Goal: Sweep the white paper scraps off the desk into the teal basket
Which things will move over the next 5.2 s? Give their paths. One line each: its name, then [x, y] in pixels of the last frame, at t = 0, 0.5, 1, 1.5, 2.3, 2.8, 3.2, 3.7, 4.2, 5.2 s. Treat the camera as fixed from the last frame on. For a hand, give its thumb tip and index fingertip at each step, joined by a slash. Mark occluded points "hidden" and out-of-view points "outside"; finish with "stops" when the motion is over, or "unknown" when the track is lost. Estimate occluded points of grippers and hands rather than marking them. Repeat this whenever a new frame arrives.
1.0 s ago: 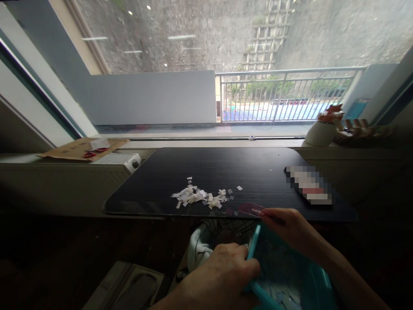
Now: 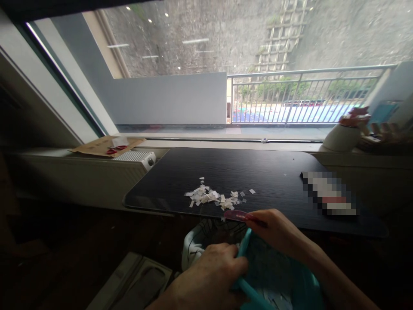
teal plastic basket: [277, 274] [268, 268] [279, 271] [291, 273] [284, 270] [249, 263] [243, 258] stops
pink translucent protractor: [237, 215] [256, 197] [255, 203] [257, 208] [266, 190] [267, 231] [239, 195] [248, 193] stops
left hand: [244, 305]/[239, 283] [232, 305]/[229, 288] [249, 304]/[244, 286] [260, 309]/[253, 289] [250, 306]/[244, 287] [216, 290]/[217, 283] [215, 294]/[211, 281] [215, 290]/[215, 281] [216, 290]/[216, 283] [216, 290]/[218, 282]
right hand: [248, 219]/[254, 233] [267, 205]/[263, 208] [264, 205]/[262, 210] [269, 214]/[266, 219] [274, 200]/[271, 199] [280, 243]/[275, 247] [247, 203]/[244, 204] [253, 198]/[254, 204] [252, 198]/[249, 198] [251, 197]/[248, 198]

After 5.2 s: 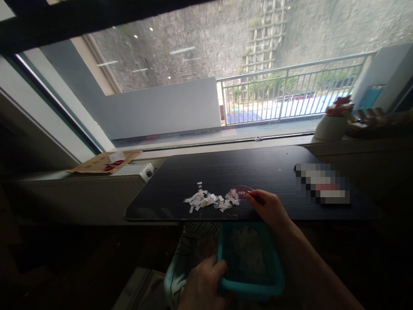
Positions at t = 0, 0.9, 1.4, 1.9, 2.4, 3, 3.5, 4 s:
pink translucent protractor: [243, 192] [251, 191] [252, 192] [249, 194] [259, 197] [260, 208] [262, 206] [260, 211]
right hand: [248, 197]/[246, 198] [256, 194]/[257, 199] [259, 196]/[260, 202] [255, 198]/[255, 204] [264, 202]/[265, 207] [265, 210]/[267, 220] [266, 210]/[268, 218] [271, 218]/[271, 225]

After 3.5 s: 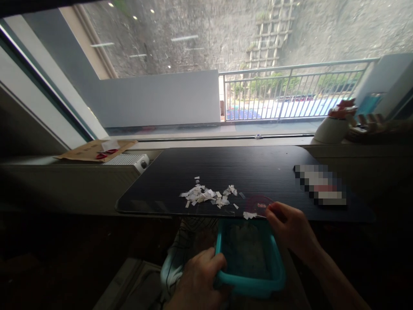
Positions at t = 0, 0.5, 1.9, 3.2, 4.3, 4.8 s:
pink translucent protractor: [259, 205] [257, 209] [247, 191] [247, 190] [257, 187] [242, 191]
right hand: [263, 209]/[264, 217] [268, 217]/[268, 224] [253, 195]/[252, 199] [255, 195]/[255, 201] [261, 192]/[261, 197] [252, 196]/[251, 202]

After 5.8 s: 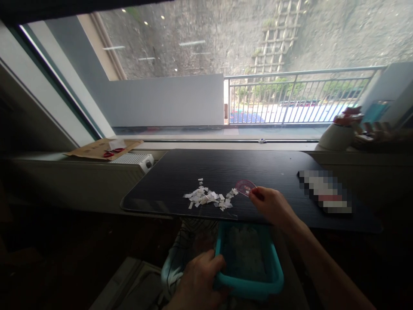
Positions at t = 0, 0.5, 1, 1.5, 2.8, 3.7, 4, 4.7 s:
pink translucent protractor: [246, 188] [252, 197] [249, 193] [251, 190] [259, 189] [241, 189] [250, 191] [256, 184]
right hand: [252, 196]/[251, 200] [257, 200]/[257, 206] [257, 200]/[256, 207] [254, 193]/[256, 202] [264, 196]/[264, 203] [249, 194]/[250, 202] [257, 195]/[257, 202] [259, 189]/[259, 195]

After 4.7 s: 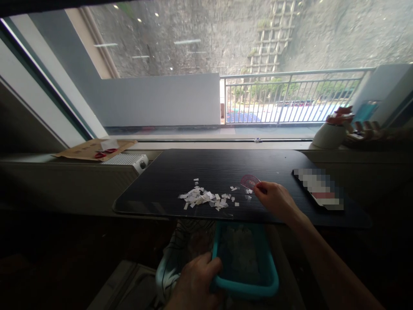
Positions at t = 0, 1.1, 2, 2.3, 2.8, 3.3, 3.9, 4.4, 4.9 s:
pink translucent protractor: [250, 183] [249, 190] [244, 198] [242, 196] [251, 192] [244, 191] [250, 190] [245, 198] [250, 208]
right hand: [254, 188]/[254, 193] [256, 198]/[255, 202] [252, 205]/[254, 212] [252, 203]/[251, 209] [256, 199]/[256, 204] [247, 197]/[246, 201] [252, 194]/[251, 199] [258, 204]/[255, 208] [261, 213]/[258, 219]

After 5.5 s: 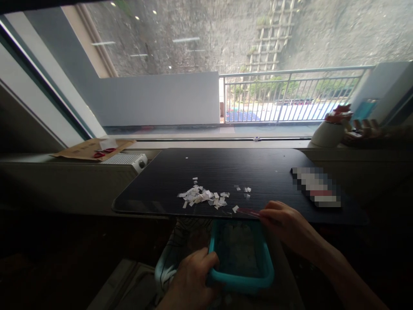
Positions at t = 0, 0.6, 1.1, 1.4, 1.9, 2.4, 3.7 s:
teal plastic basket: [241, 254] [244, 259] [244, 260] [244, 262] [292, 268] [305, 269] [305, 266]
pink translucent protractor: [248, 213] [244, 213] [257, 223] [249, 218] [261, 185] [270, 201] [255, 202]
left hand: [212, 282]/[214, 279] [215, 288]/[212, 280] [214, 295]/[211, 285] [214, 296]/[211, 284] [256, 300]/[251, 292] [270, 298]/[264, 287] [269, 302]/[265, 284]
right hand: [262, 217]/[260, 224] [259, 218]/[256, 224] [267, 222]/[266, 230] [262, 219]/[263, 228] [271, 193]/[267, 194] [282, 207]/[278, 211] [270, 208]/[267, 214]

